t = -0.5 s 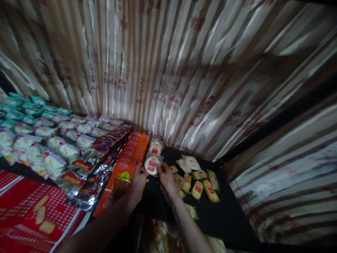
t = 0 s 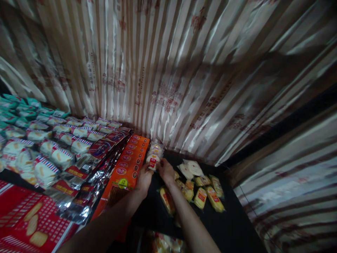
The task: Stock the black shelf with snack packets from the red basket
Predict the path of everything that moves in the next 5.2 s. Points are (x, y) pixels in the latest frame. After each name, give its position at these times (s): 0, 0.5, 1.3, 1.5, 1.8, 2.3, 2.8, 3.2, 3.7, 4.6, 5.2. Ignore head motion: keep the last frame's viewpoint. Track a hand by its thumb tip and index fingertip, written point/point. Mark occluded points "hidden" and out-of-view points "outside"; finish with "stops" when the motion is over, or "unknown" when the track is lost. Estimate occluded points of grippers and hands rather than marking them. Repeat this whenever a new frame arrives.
white round cake packet with red label: hidden hidden hidden hidden hidden hidden hidden outside outside outside (159, 209)
left hand: (152, 173)/(153, 165) (153, 171)/(155, 165) (154, 173)/(157, 164) (152, 172)/(155, 162) (152, 171)/(155, 161) (158, 194)/(167, 185) outside outside outside outside (147, 220)/(144, 202)
right hand: (159, 163)/(159, 161) (159, 163)/(162, 159) (160, 156)/(162, 151) (159, 154)/(160, 150) (158, 153)/(159, 150) (168, 175)/(168, 167) outside outside outside outside (166, 214)/(162, 205)

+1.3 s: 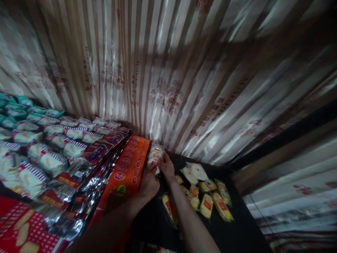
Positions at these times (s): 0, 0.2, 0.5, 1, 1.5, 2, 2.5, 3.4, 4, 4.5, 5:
white round cake packet with red label: hidden hidden hidden hidden hidden outside outside outside (161, 220) (154, 179) (151, 170)
left hand: (154, 178)/(158, 167) (153, 177)/(156, 165) (152, 176)/(156, 165) (160, 203)/(170, 193) outside outside outside outside (148, 236)/(144, 213) (148, 200)/(150, 182) (149, 190)/(152, 177)
right hand: (161, 158)/(163, 153) (160, 157)/(161, 152) (159, 156)/(160, 151) (171, 182)/(171, 172) outside outside outside outside (170, 230)/(165, 217) (160, 178)/(159, 171) unknown

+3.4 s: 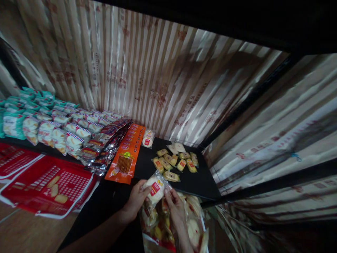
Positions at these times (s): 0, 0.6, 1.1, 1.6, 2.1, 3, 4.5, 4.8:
white round cake packet with red label: (155, 188) (153, 166) (149, 149) (148, 145) stops
left hand: (153, 187)/(152, 186) (146, 171)/(143, 164) (146, 158)/(147, 150) (146, 154)/(148, 148) (147, 156)/(147, 150) (158, 201)/(162, 205) (150, 206)/(153, 197) (151, 208)/(154, 198)
right hand: (166, 190)/(164, 187) (158, 165)/(156, 164) (153, 147)/(153, 145) unknown

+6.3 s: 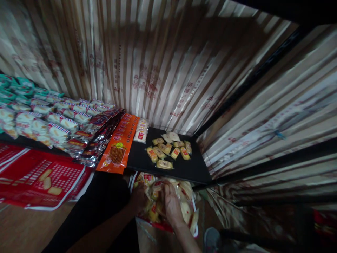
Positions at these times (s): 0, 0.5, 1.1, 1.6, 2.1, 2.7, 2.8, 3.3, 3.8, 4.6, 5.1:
white round cake packet with red label: (157, 189) (152, 185) (148, 167) (142, 153) (142, 146) (140, 142) stops
left hand: (150, 195)/(153, 192) (149, 183)/(148, 182) (142, 170)/(140, 167) (136, 163)/(138, 156) (140, 159)/(143, 150) (139, 154)/(142, 145) (140, 154)/(143, 145) (139, 154)/(141, 146) (140, 157)/(144, 150) (145, 219)/(152, 206) (146, 218)/(151, 207)
right hand: (167, 194)/(160, 187) (165, 191)/(161, 192) (154, 163)/(152, 161) (147, 147)/(144, 148) (146, 141)/(146, 140) (145, 138)/(146, 136) (145, 138)/(148, 134) (145, 139)/(145, 137) (147, 143)/(145, 140) (164, 211)/(164, 203) (173, 199)/(178, 190)

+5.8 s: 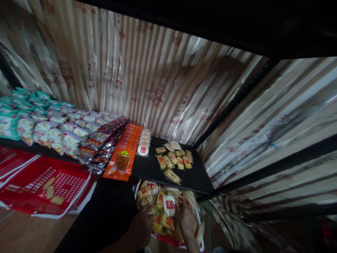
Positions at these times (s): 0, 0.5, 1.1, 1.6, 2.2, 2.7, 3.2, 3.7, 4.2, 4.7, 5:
white round cake packet with red label: (170, 204) (174, 205) (156, 207) (151, 187) (150, 166) (144, 156) stops
left hand: (151, 225)/(155, 220) (153, 221)/(158, 212) (154, 206)/(155, 201) (149, 186)/(150, 185) (143, 176)/(139, 167) (143, 165)/(143, 158) (141, 165)/(143, 158) (144, 171)/(150, 169) (150, 212)/(155, 214) (149, 220)/(156, 217) (149, 221)/(155, 221)
right hand: (178, 204)/(179, 199) (183, 203)/(180, 201) (162, 191)/(160, 194) (160, 180)/(156, 181) (155, 167)/(155, 166) (149, 154)/(149, 153) (149, 154)/(150, 153) (152, 164)/(152, 161) (176, 202)/(174, 198) (181, 194)/(180, 191) (182, 195)/(179, 193)

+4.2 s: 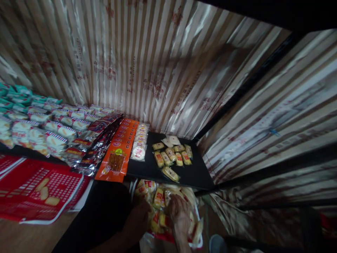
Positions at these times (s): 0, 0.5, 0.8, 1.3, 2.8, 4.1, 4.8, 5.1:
white round cake packet with red label: hidden hidden (177, 203) (173, 209) (141, 167) (139, 154) (139, 148) (139, 148)
left hand: (147, 214)/(152, 216) (146, 223)/(153, 218) (146, 223)/(152, 222) (149, 220)/(153, 207) (133, 174)/(136, 164) (136, 170)/(139, 158) (138, 161)/(140, 153) (138, 161)/(141, 153)
right hand: (174, 202)/(172, 197) (180, 192)/(178, 188) (181, 193)/(177, 191) (186, 206)/(184, 204) (145, 166)/(146, 166) (142, 156)/(145, 154) (143, 151)/(146, 146) (144, 151)/(146, 146)

